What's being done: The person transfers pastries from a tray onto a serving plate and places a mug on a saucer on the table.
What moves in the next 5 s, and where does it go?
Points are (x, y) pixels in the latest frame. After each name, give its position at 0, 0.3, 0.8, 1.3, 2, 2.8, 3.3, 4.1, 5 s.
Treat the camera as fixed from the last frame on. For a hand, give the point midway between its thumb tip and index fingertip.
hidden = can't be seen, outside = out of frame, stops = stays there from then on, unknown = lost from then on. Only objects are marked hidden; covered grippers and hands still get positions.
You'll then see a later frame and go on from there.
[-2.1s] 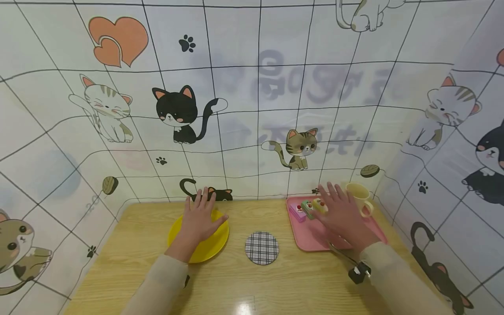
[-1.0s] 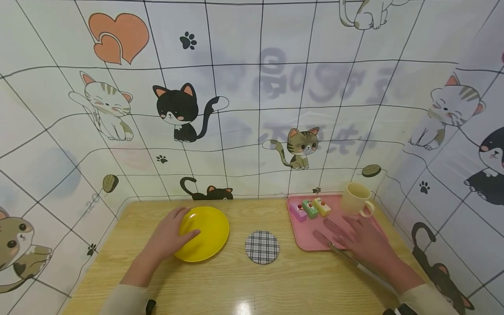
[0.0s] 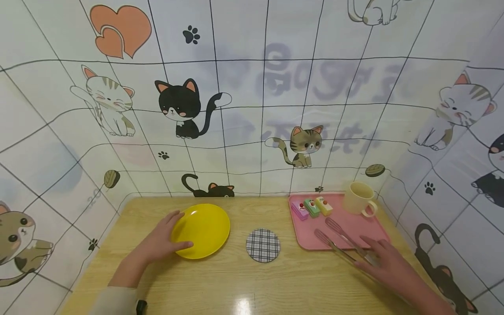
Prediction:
metal tongs with white grips: (353, 249) (353, 249) (353, 249) (353, 250) (354, 247) (358, 234) (354, 229) (352, 233) (351, 228)
yellow cake slice: (324, 206) (324, 206) (324, 206) (324, 206) (324, 206) (324, 206) (324, 206) (323, 204) (318, 194)
right hand: (360, 250) (362, 256) (367, 263) (370, 267) (369, 263) (372, 249) (368, 245) (365, 248) (364, 244)

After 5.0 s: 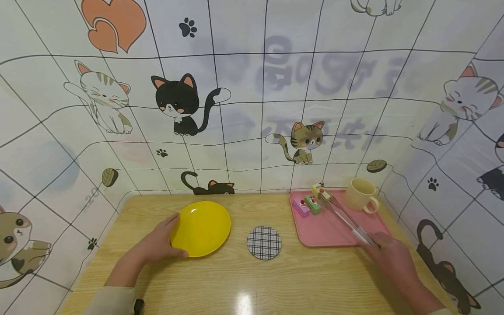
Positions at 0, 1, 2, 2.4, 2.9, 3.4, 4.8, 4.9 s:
metal tongs with white grips: (354, 226) (325, 218) (284, 217) (271, 219) (257, 221) (248, 223) (238, 223) (238, 223)
yellow cake slice: (320, 191) (292, 188) (250, 193) (237, 197) (222, 202) (214, 207) (206, 209) (206, 209)
right hand: (366, 242) (341, 234) (299, 227) (286, 229) (271, 231) (262, 233) (251, 231) (251, 231)

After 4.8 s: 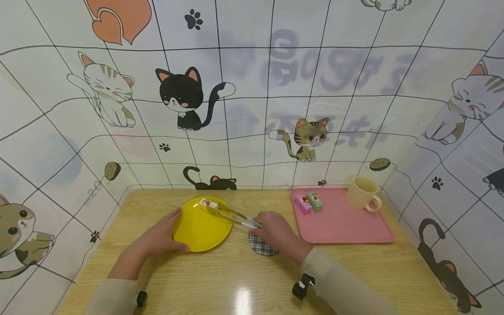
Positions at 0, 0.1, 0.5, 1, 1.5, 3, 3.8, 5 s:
metal tongs with white grips: (240, 219) (240, 219) (241, 218) (250, 216) (267, 215) (336, 217) (346, 225) (344, 229)
right hand: (253, 227) (253, 227) (254, 228) (262, 227) (280, 225) (347, 230) (358, 241) (359, 245)

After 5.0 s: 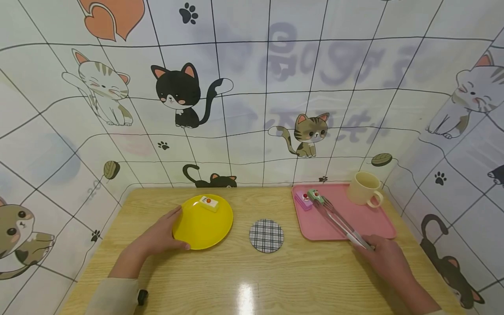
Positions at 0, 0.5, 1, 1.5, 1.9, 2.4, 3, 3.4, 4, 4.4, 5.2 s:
metal tongs with white grips: (345, 226) (345, 225) (346, 221) (336, 215) (326, 218) (301, 219) (280, 220) (265, 222) (250, 223) (243, 224) (234, 225)
green cake slice: (317, 197) (317, 195) (317, 186) (308, 183) (294, 186) (268, 190) (245, 195) (229, 200) (214, 204) (207, 205) (197, 209)
right hand: (360, 242) (360, 242) (360, 238) (354, 235) (341, 235) (316, 234) (296, 233) (283, 232) (268, 232) (260, 232) (248, 235)

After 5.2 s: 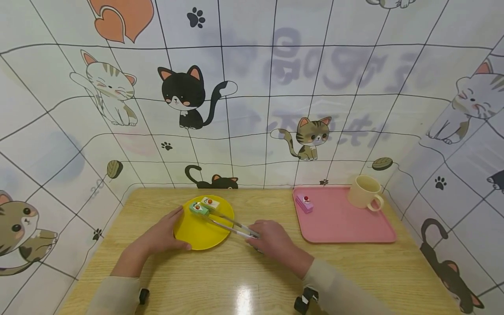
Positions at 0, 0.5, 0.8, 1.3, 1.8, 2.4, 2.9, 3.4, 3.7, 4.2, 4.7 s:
metal tongs with white grips: (235, 226) (232, 225) (232, 226) (232, 225) (235, 227) (248, 229) (265, 226) (301, 221) (317, 220) (330, 222) (332, 224)
right hand: (249, 236) (245, 237) (243, 235) (243, 235) (247, 237) (264, 239) (283, 240) (312, 237) (327, 235) (341, 236) (345, 239)

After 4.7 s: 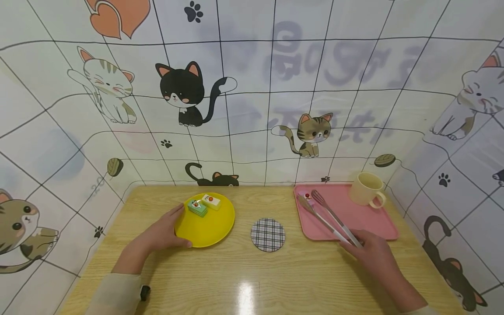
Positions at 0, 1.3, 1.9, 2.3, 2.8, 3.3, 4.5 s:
metal tongs with white grips: (333, 221) (332, 224) (331, 223) (329, 222) (320, 222) (304, 223) (266, 226)
pink cake slice: (307, 199) (306, 199) (304, 194) (300, 193) (289, 195) (269, 199) (229, 211)
right hand: (346, 237) (346, 240) (345, 240) (343, 239) (335, 239) (316, 238) (285, 234)

